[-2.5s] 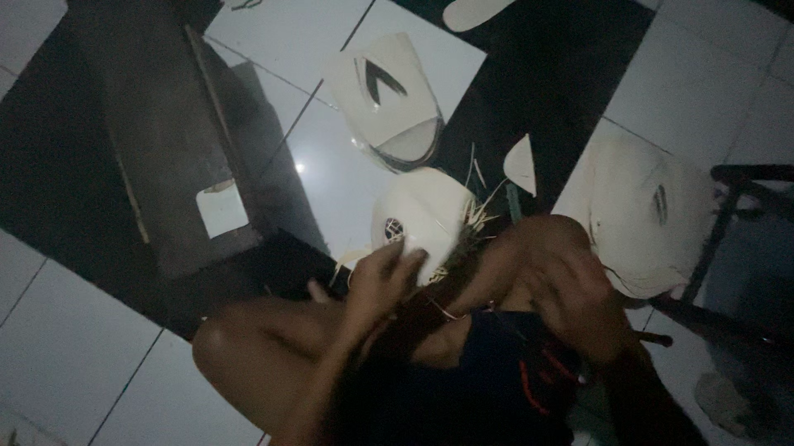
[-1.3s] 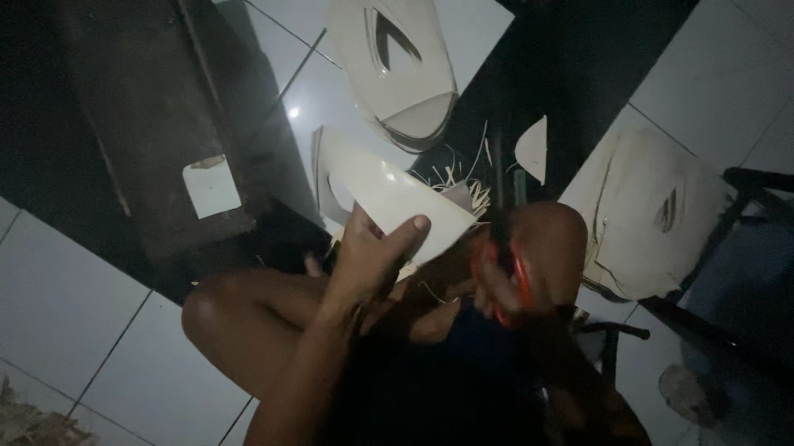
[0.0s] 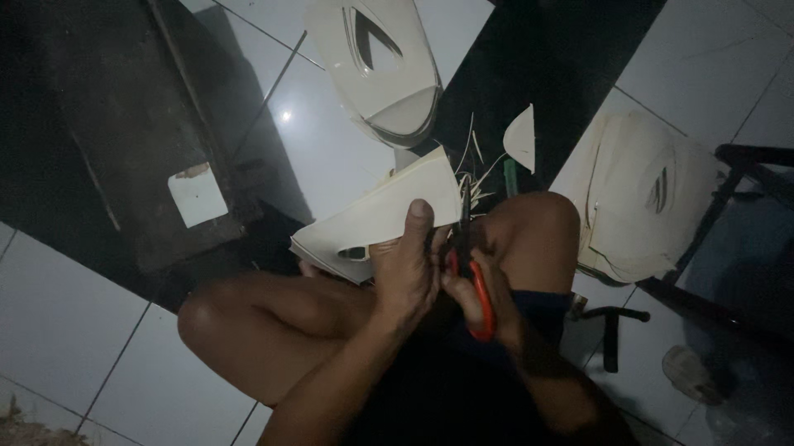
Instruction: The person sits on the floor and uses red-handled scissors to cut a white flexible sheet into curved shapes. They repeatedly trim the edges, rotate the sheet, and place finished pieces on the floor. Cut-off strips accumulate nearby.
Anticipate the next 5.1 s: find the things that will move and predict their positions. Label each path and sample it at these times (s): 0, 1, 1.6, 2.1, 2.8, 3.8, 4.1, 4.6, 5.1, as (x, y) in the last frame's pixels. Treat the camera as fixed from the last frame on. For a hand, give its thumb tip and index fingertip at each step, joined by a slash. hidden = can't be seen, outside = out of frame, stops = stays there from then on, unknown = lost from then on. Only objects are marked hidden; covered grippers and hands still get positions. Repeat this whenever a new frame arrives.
red-handled scissors: (466, 263) (473, 264) (478, 273) (478, 303) (477, 311) (476, 304) (479, 297) (483, 302) (481, 307)
white sheet with pointed cutout: (372, 223) (381, 228) (372, 222) (367, 160) (387, 158) (383, 173) (391, 186) (396, 201) (401, 213)
left hand: (416, 204)/(424, 193) (432, 214)/(439, 203) (419, 225)/(408, 206) (416, 237)/(382, 157) (433, 241)/(395, 166) (420, 231)/(400, 183) (434, 246)/(423, 198) (431, 249)/(419, 217) (437, 255)/(427, 224)
right hand: (449, 275)/(445, 275) (452, 274)/(448, 278) (465, 291)/(464, 306) (467, 324)/(465, 326) (461, 321)/(466, 339) (460, 320)/(472, 342) (465, 308)/(463, 317) (464, 308)/(453, 320) (460, 313)/(450, 324)

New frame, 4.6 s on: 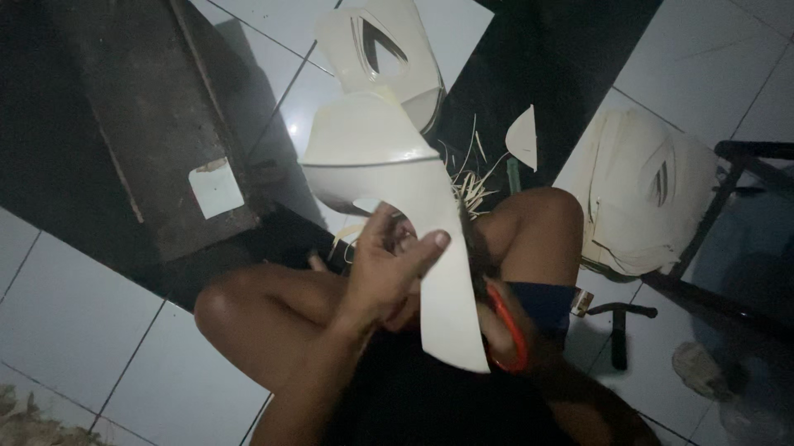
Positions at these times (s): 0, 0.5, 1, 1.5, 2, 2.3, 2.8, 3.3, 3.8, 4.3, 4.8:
red-handled scissors: (489, 295) (487, 300) (492, 286) (480, 277) (468, 285) (480, 282) (483, 287) (483, 289) (487, 298) (481, 299) (487, 309)
white sheet with pointed cutout: (403, 196) (408, 206) (418, 215) (410, 228) (394, 213) (396, 220) (396, 221) (397, 221) (402, 236) stops
left hand: (437, 241)/(426, 212) (444, 246)/(433, 217) (457, 259)/(449, 232) (443, 231)/(443, 222) (406, 210)/(417, 213) (431, 233)/(431, 222) (423, 237)/(420, 227) (414, 227)/(409, 207) (422, 267)/(418, 242) (420, 266)/(415, 241) (413, 247)/(411, 241)
right hand: (471, 303)/(460, 316) (466, 308)/(457, 320) (474, 299)/(462, 306) (467, 293)/(461, 295) (458, 301)/(460, 312) (468, 284)/(454, 300) (489, 293)/(473, 320) (487, 298)/(477, 324) (478, 311)/(465, 322) (472, 308)/(471, 329) (482, 314)/(483, 340)

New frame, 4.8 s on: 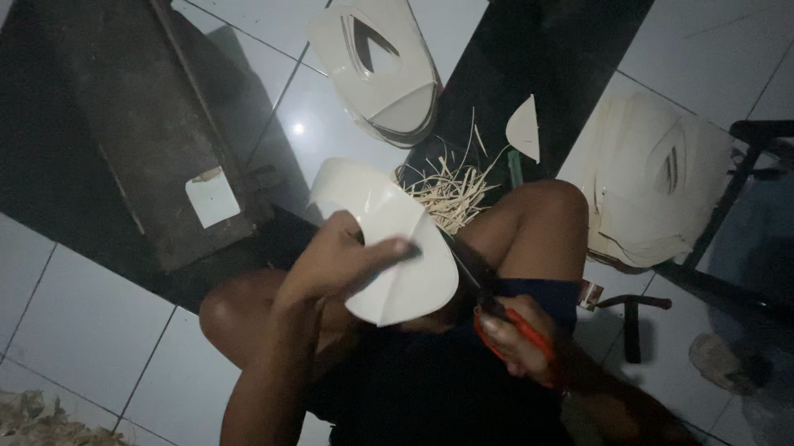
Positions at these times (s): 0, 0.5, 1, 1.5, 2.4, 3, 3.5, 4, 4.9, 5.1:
red-handled scissors: (491, 306) (485, 287) (489, 293) (489, 296) (479, 282) (488, 295) (491, 299) (480, 285) (484, 273) (485, 264)
white sheet with pointed cutout: (395, 235) (406, 235) (412, 237) (409, 237) (395, 215) (403, 212) (405, 214) (410, 202) (430, 215) (441, 230)
left hand: (411, 247)/(411, 241) (440, 258)/(440, 242) (446, 259)/(434, 252) (440, 271)/(430, 269) (421, 229)/(410, 201) (441, 253)/(420, 209) (448, 264)/(432, 215) (432, 224)/(394, 165) (450, 234)/(435, 189) (462, 241)/(442, 196)
right hand: (486, 311)/(489, 337) (469, 309)/(457, 298) (471, 309)/(467, 274) (479, 316)/(474, 316) (460, 299)/(460, 298) (463, 313)/(458, 299) (463, 310)/(462, 305) (456, 290)/(462, 300) (466, 287)/(475, 263) (467, 273)/(464, 266)

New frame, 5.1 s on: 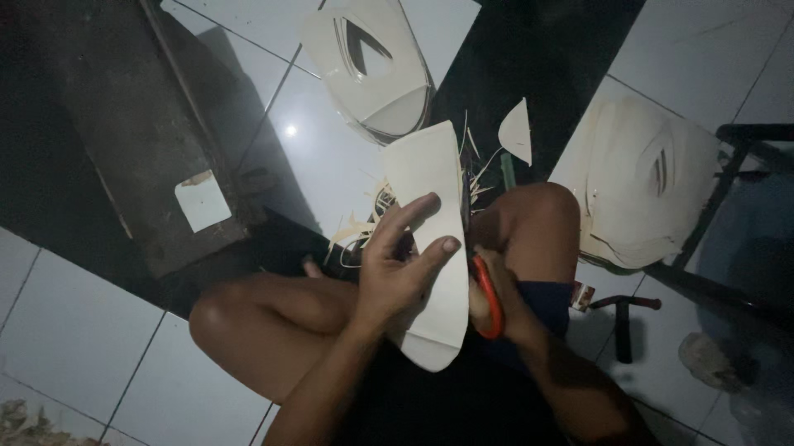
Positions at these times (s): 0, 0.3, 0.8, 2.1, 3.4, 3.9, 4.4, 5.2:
red-handled scissors: (479, 266) (481, 275) (490, 273) (492, 277) (486, 282) (485, 283) (523, 171) (497, 207)
white sheet with pointed cutout: (434, 233) (432, 236) (448, 270) (426, 244) (427, 266) (414, 240) (377, 77) (368, 55)
left hand: (455, 243)/(436, 198) (441, 235)/(433, 205) (452, 247)/(443, 210) (432, 261)/(443, 242) (441, 292)/(454, 274) (422, 233)/(409, 197) (405, 128)/(399, 86) (416, 85)/(401, 52)
right hand: (461, 275)/(458, 269) (449, 277)/(447, 276) (453, 272)/(453, 279) (470, 298)/(470, 292) (479, 298)/(475, 298) (437, 286)/(430, 278) (482, 178)/(486, 188) (461, 215)/(462, 218)

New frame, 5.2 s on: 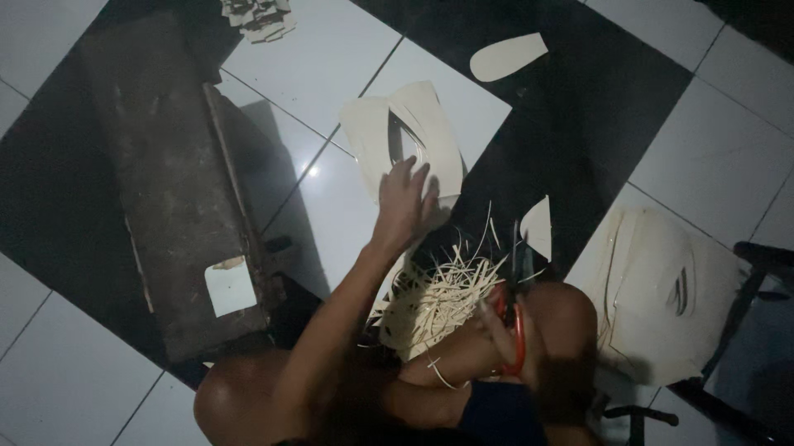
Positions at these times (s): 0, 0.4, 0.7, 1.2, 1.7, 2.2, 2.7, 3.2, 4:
red-handled scissors: (514, 297) (520, 298) (506, 314) (520, 320) (519, 321) (636, 290) (644, 299) (630, 299) (633, 299)
white sheet with U-shaped cutout: (670, 295) (670, 295) (670, 295) (670, 295) (670, 295) (662, 281) (668, 286) stops
left hand: (446, 177)/(436, 146) (532, 332)/(539, 307) (515, 351)/(523, 333) (517, 350)/(529, 328) (521, 342)/(528, 334) (357, 312)/(363, 284) (353, 339)/(359, 308) (345, 339)/(351, 311) (335, 341)/(340, 316)
right hand: (476, 301)/(477, 303) (483, 304)/(485, 305) (474, 314)/(478, 313) (483, 314)/(485, 307) (498, 303)/(489, 304) (624, 290)/(629, 298) (634, 289)/(640, 308) (620, 291)/(633, 301) (619, 296)/(637, 299)

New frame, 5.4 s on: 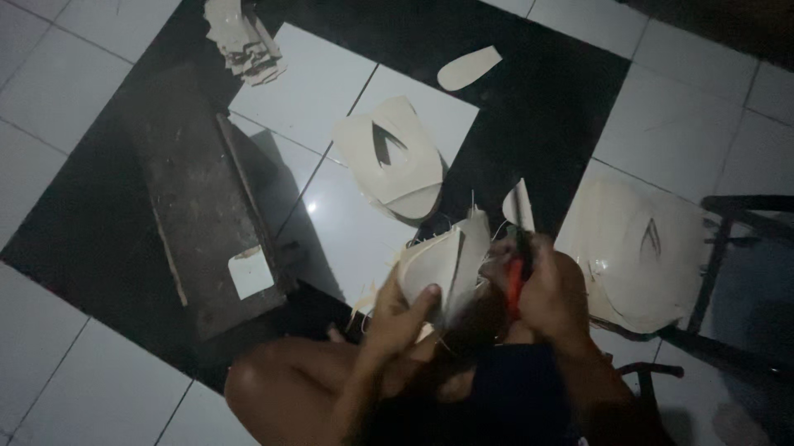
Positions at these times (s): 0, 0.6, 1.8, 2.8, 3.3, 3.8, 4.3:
red-handled scissors: (519, 254) (541, 247) (491, 324) (496, 351) (488, 343) (489, 356) (497, 348)
white sheet with U-shaped cutout: (444, 270) (444, 299) (386, 247) (395, 246) (401, 246) (393, 238) (399, 247)
left hand: (438, 284)/(429, 261) (413, 298)/(422, 284) (417, 271)/(391, 231) (418, 283)/(393, 233) (426, 285)/(401, 235) (430, 282)/(403, 239) (434, 281)/(412, 247)
right hand: (489, 258)/(497, 236) (489, 262)/(506, 272) (476, 340)/(471, 335) (486, 366)/(485, 382) (471, 355)/(490, 388) (466, 357)/(468, 384) (473, 350)/(464, 371)

